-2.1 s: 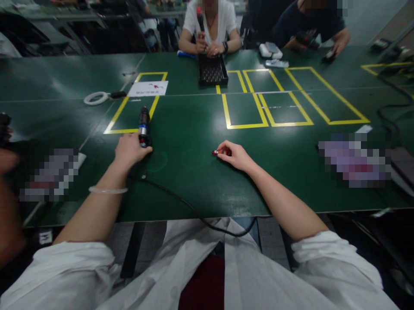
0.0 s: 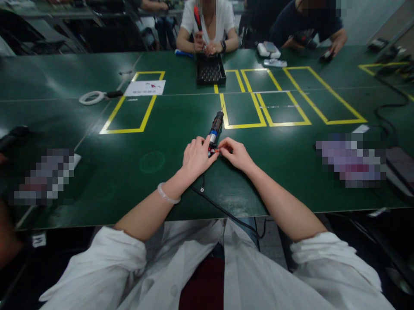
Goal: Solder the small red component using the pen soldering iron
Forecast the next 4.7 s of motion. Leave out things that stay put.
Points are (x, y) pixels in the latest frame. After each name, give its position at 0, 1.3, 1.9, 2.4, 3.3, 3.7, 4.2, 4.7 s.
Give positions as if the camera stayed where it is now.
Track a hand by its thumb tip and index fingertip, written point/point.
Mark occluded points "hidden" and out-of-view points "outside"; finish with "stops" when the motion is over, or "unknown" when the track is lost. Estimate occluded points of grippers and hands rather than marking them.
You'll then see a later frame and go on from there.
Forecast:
black and blue corded pen tool: (215, 132) (113, 129) (107, 129) stops
small red component: (214, 151) (107, 148) hidden hidden (214, 152) stops
left hand: (217, 153)/(210, 139) (116, 145)/(104, 142) (109, 146)/(96, 148) (161, 137)/(160, 136) (213, 147)/(214, 152) (215, 151)/(215, 153) (216, 156)/(213, 153) (215, 155)/(213, 152)
right hand: (222, 150)/(220, 150) (220, 151)/(220, 153) (220, 152)/(219, 154) (219, 152)/(219, 154) (215, 155)/(216, 152) stops

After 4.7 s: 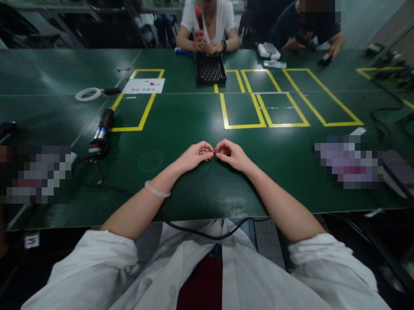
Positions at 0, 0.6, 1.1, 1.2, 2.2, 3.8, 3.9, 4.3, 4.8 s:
black and blue corded pen tool: (103, 129) (103, 129) (103, 129) (103, 129) (103, 129) (103, 129) (103, 129) (120, 129) (145, 128)

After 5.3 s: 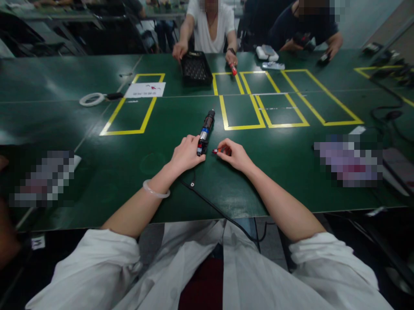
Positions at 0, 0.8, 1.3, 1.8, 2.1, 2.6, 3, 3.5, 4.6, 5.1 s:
black and blue corded pen tool: (206, 131) (217, 132) (218, 133) (218, 132) (210, 131) (152, 128) (124, 127) stops
small red component: (215, 152) (214, 152) (213, 152) (214, 152) (202, 151) (144, 146) (120, 144) (115, 142) (211, 148) (214, 152)
left hand: (203, 155)/(201, 139) (212, 159)/(211, 143) (215, 158)/(212, 141) (216, 155)/(212, 140) (205, 154)/(203, 136) (154, 145)/(144, 133) (130, 143)/(118, 135) (120, 141)/(112, 141) (212, 147)/(210, 143) (214, 150)/(213, 151)

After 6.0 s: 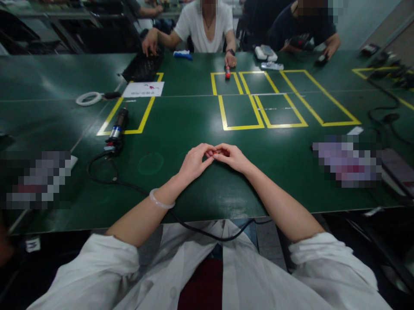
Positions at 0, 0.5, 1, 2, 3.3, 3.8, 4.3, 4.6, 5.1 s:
black and blue corded pen tool: (118, 128) (118, 128) (118, 128) (118, 128) (123, 131) (173, 132) (211, 133) stops
left hand: (214, 157)/(216, 153) (213, 156)/(214, 149) (212, 154)/(212, 152) (208, 151)/(209, 146) (132, 152)/(121, 144) (181, 156)/(174, 142) (211, 159)/(209, 143) (211, 160)/(209, 142) (215, 157)/(209, 142)
right hand: (214, 156)/(211, 153) (216, 152)/(212, 150) (215, 155)/(214, 149) (217, 151)/(219, 148) (217, 154)/(217, 150) (216, 155)/(217, 149) (217, 154)/(220, 152) (215, 156)/(216, 155) (216, 152)/(215, 154)

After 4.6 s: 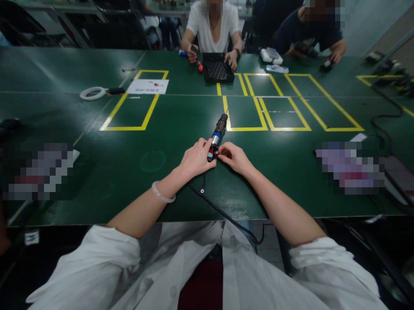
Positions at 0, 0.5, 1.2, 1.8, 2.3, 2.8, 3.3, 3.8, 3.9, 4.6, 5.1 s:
black and blue corded pen tool: (218, 134) (220, 134) (198, 132) (108, 129) stops
small red component: (217, 154) (215, 153) (189, 152) (103, 147) (105, 133) (213, 159) stops
left hand: (215, 160)/(214, 143) (219, 157)/(213, 142) (192, 153)/(190, 137) (114, 146)/(100, 136) (118, 134)/(109, 132) (217, 157)/(221, 144) (213, 153)/(213, 157) (216, 160)/(214, 158) stops

